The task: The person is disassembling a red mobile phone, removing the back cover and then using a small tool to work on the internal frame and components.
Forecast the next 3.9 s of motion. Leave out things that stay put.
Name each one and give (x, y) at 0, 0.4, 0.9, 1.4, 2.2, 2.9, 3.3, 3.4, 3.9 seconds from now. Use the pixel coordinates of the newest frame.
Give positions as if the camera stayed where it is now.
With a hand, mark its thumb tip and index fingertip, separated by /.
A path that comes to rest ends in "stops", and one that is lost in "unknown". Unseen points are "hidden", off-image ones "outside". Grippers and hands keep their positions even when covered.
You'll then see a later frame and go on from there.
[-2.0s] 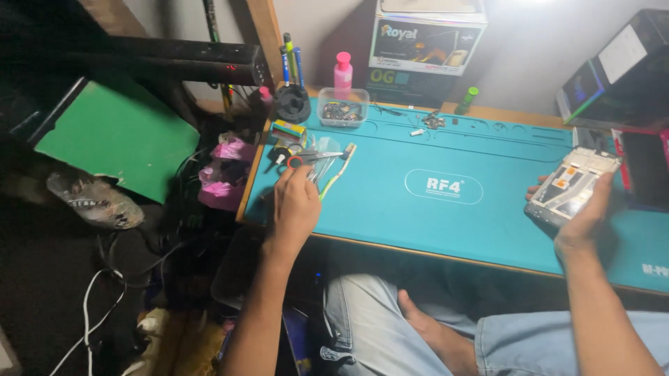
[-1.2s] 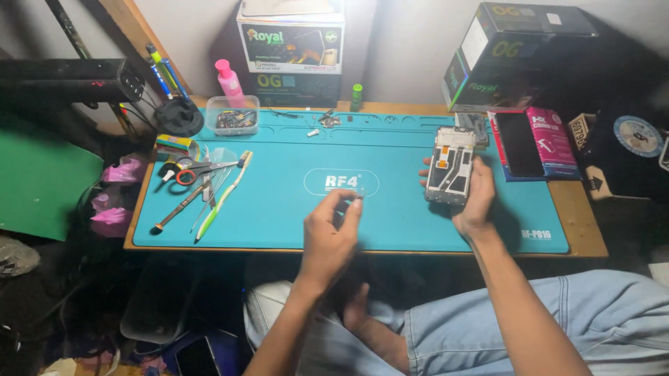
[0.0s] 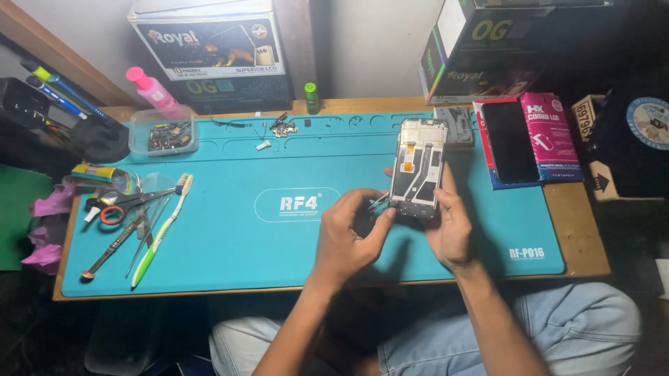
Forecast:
opened phone frame: (418, 168) (423, 169) (425, 169) (437, 164) (448, 144) (487, 137) (413, 147) (411, 145) (410, 152)
curved metal tweezers: (377, 203) (376, 204) (376, 209) (370, 203) (369, 167) (362, 178) (373, 160) (377, 154) (380, 158)
left hand: (390, 209)/(383, 203) (385, 206)/(381, 208) (385, 210)/(381, 209) (378, 201)/(378, 206) (375, 168)/(370, 173) (367, 178)/(362, 183) (373, 160)/(374, 170) (379, 154)/(380, 165) (383, 158)/(381, 165)
right hand: (436, 190)/(428, 146) (419, 191)/(440, 144) (441, 176)/(446, 139) (458, 169)/(449, 133) (470, 137)/(450, 111) (511, 121)/(468, 115) (423, 150)/(417, 120) (414, 164)/(416, 123) (422, 168)/(424, 128)

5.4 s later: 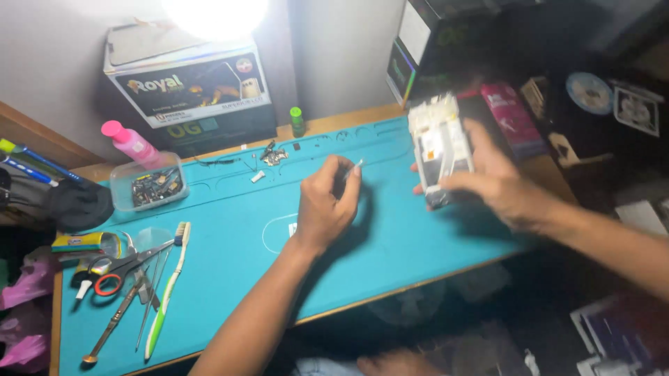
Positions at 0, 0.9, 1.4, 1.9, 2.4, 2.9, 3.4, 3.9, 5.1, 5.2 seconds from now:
opened phone frame: (441, 149) (395, 149) (401, 144) stops
curved metal tweezers: (351, 171) (375, 190) (376, 188) (379, 196) (378, 197) (377, 195) (370, 199) stops
left hand: (355, 170)/(351, 178) (385, 186)/(379, 191) (386, 190)/(379, 193) stops
right hand: (402, 252)/(404, 217) (390, 189)/(397, 132) (396, 189)/(406, 130) (395, 191)/(404, 129) (395, 188)/(404, 130) (392, 189)/(402, 132) (391, 186)/(401, 129) (391, 188)/(405, 128) stops

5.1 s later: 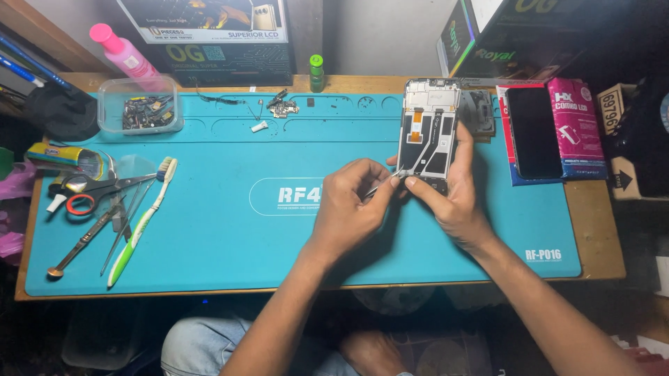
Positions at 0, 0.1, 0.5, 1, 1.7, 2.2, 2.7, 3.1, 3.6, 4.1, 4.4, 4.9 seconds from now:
right hand: (408, 180)/(447, 114) (409, 180)/(447, 113) (405, 180)/(429, 124) (405, 179)/(434, 121) (407, 180)/(436, 121) (406, 180)/(434, 123) (406, 178)/(430, 125) (407, 180)/(437, 120) stops

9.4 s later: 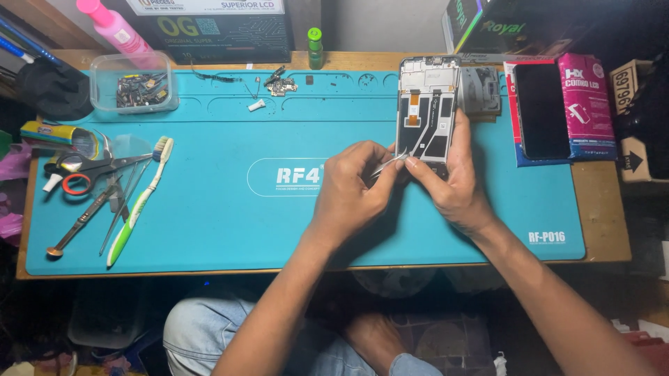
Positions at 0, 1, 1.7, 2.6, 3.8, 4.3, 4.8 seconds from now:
opened phone frame: (426, 116) (425, 117) (419, 118) (421, 119) (427, 115) (392, 145) (440, 124)
curved metal tweezers: (380, 167) (381, 168) (381, 166) (384, 168) (376, 169) (355, 194) (313, 179)
left hand: (398, 161)/(390, 167) (399, 163)/(391, 167) (396, 161)/(388, 166) (399, 162)/(391, 165) (397, 160)/(389, 167) (367, 190)/(365, 194) (328, 177)/(323, 166)
right hand: (405, 159)/(429, 98) (406, 165)/(428, 101) (404, 163)/(424, 103) (411, 156)/(429, 99) (415, 153)/(436, 97) (419, 154)/(414, 113) (471, 126)/(457, 96)

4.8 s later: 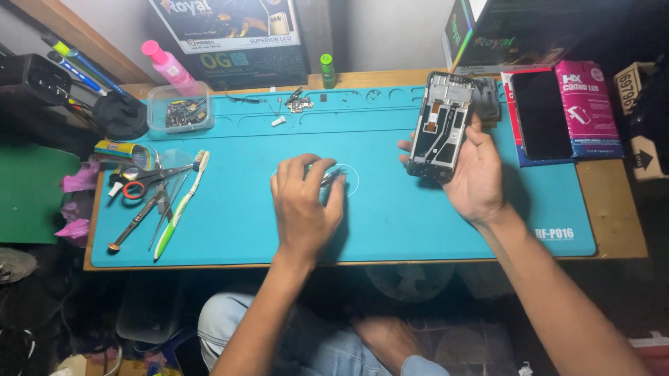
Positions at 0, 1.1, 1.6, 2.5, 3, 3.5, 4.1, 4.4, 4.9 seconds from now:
opened phone frame: (440, 127) (425, 137) (423, 139) (428, 137) (423, 142) (432, 151) (429, 150) (427, 150) (424, 153)
left hand: (340, 177)/(335, 167) (414, 169)/(409, 168) (414, 171)/(410, 170) (416, 175)/(413, 166) (416, 174)/(412, 172) (419, 181)/(417, 178) (413, 175)/(412, 174) (410, 173)/(411, 173) (408, 168)/(409, 170)
right hand: (467, 127)/(454, 102) (441, 147)/(441, 109) (430, 138)/(416, 109) (442, 123)/(415, 130) (438, 137)/(421, 113) (446, 123)/(425, 97) (438, 121)/(417, 96) (432, 121)/(408, 97) (426, 124)/(399, 101)

